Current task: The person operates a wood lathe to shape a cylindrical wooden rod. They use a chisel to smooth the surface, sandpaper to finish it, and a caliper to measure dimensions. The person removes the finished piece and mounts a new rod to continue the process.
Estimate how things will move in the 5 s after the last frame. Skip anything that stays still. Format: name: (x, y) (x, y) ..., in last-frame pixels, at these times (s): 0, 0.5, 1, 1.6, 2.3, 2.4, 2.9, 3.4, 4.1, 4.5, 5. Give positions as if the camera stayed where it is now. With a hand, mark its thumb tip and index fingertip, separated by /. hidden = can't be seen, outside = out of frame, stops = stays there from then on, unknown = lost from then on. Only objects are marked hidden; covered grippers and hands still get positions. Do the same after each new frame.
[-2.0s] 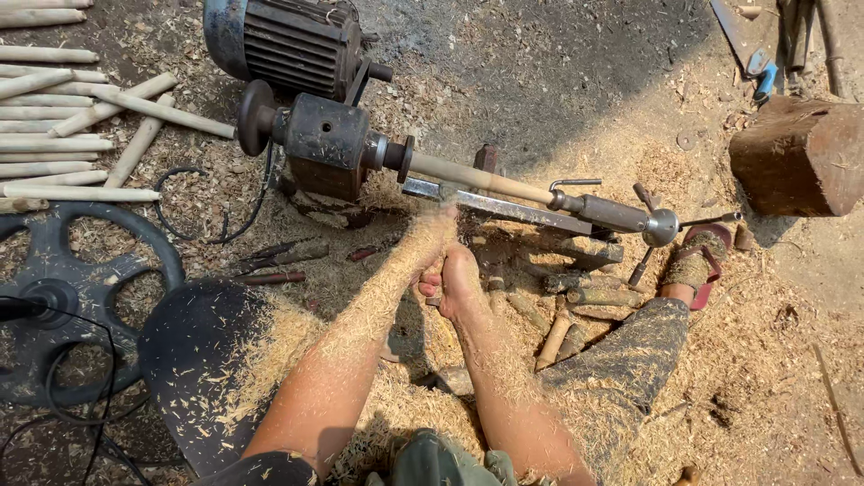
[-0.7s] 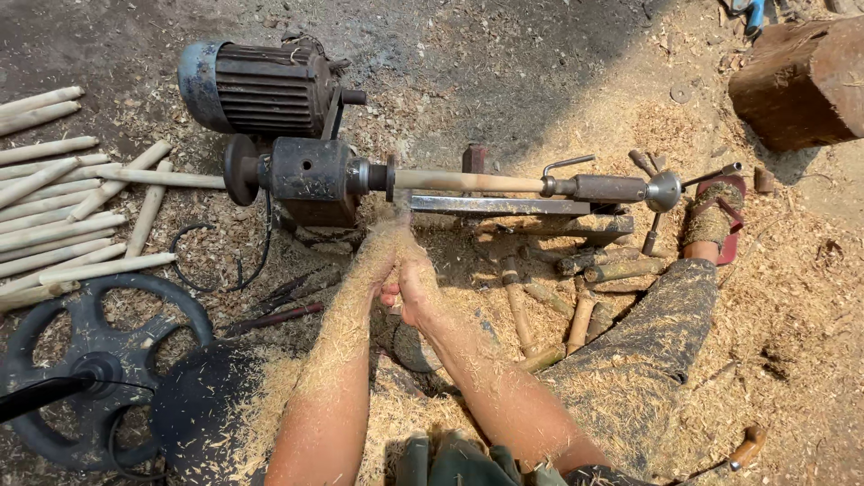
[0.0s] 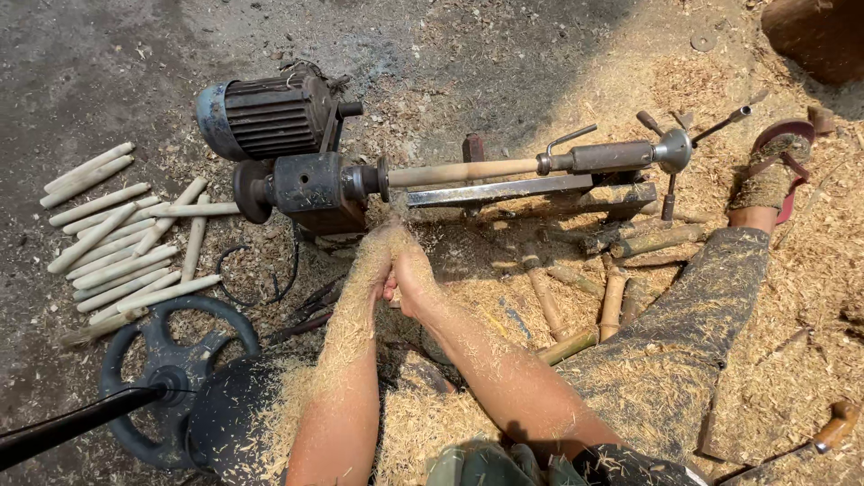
wide flat metal chisel: (397, 227) (398, 226) (409, 225) (407, 230) (468, 225) (482, 219) (491, 242) (505, 242) (542, 268) (550, 272) (559, 278)
left hand: (392, 228)/(405, 240) (393, 217)/(411, 232) (405, 219)/(420, 232) (409, 222)/(421, 247) (471, 218)/(484, 233) (485, 217)/(493, 228) (498, 275)/(504, 289) (530, 307)/(527, 304) (551, 339)/(543, 312) (561, 353)/(559, 335) (573, 370)/(573, 366)
right hand: (404, 246)/(386, 255) (409, 240)/(386, 259) (418, 240)/(400, 253) (413, 259)/(409, 257) (477, 243)/(465, 250) (493, 240)/(479, 250) (494, 231)/(483, 250) (520, 272)/(521, 256) (563, 301)/(560, 288) (593, 329)/(603, 283) (577, 294)/(565, 287)

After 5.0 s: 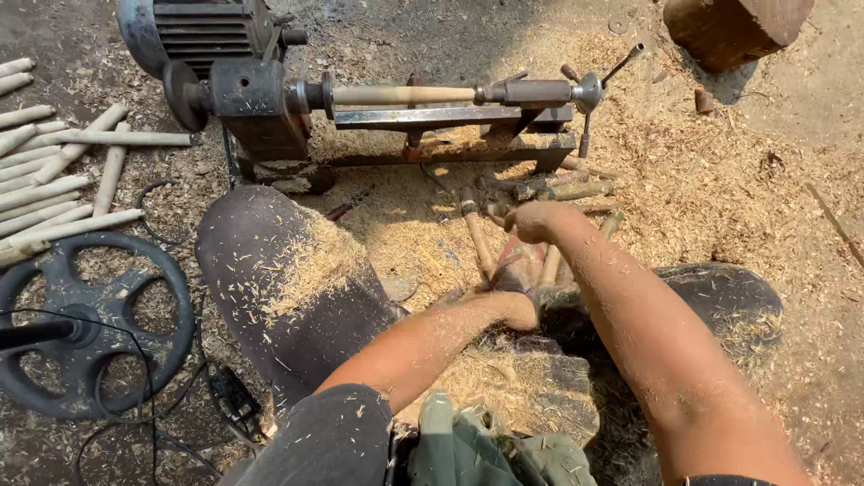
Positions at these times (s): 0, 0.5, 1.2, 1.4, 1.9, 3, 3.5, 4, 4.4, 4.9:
wide flat metal chisel: (502, 216) (418, 162) (414, 163) (410, 164) (400, 165) (351, 169) (361, 167) (369, 168) (392, 164) (452, 183)
left hand: (510, 304)/(510, 303) (410, 141)/(431, 161) (407, 151)/(423, 170) (405, 146)/(423, 167) (393, 154)/(414, 176) (342, 148)/(364, 168) (352, 151)/(370, 169) (366, 140)/(381, 153) (387, 146)/(404, 170) (447, 161)/(443, 176)
right hand: (517, 229)/(507, 225) (423, 157)/(419, 174) (417, 155)/(406, 169) (413, 158)/(407, 166) (401, 160)/(395, 174) (350, 169)/(346, 180) (363, 167)/(359, 178) (373, 174)/(374, 176) (401, 179)/(388, 171) (453, 194)/(452, 201)

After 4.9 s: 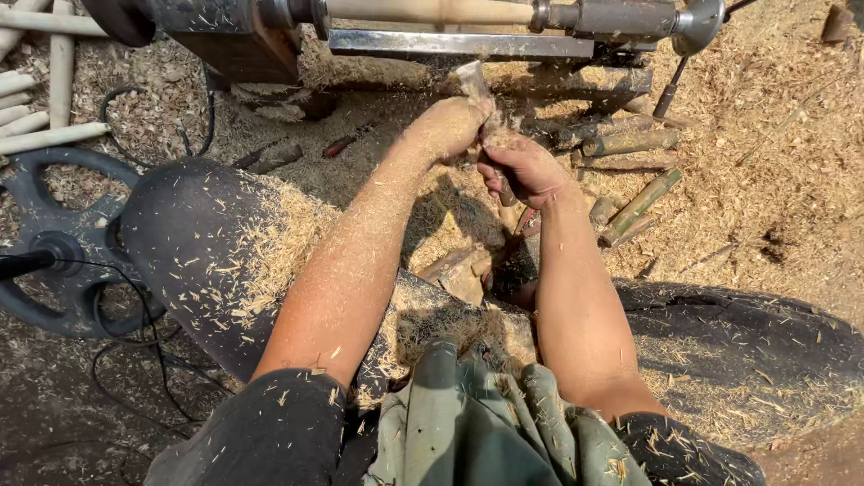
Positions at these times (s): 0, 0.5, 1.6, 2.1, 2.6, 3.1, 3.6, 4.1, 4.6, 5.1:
wide flat metal chisel: (489, 128) (421, 174) (356, 116) stops
narrow chisel with wooden handle: hidden hidden (443, 162) (496, 157) (534, 130) (526, 114) (520, 97) stops
left hand: (485, 102)/(478, 118) (430, 106)/(413, 121) (441, 86)/(430, 95) (417, 90)/(413, 111) (536, 96)/(536, 112) (527, 70)/(538, 95) (513, 69)/(539, 82) (515, 66)/(542, 82) (514, 72)/(539, 89) (521, 67)/(543, 85)
right hand: (488, 146)/(486, 153) (468, 181)/(487, 173) (436, 182)/(432, 166) (488, 163)/(491, 156) (548, 101)/(523, 130) (537, 84)/(518, 105) (529, 75)/(516, 91) (529, 78)/(511, 94) (531, 75)/(515, 87) (535, 69)/(523, 80)

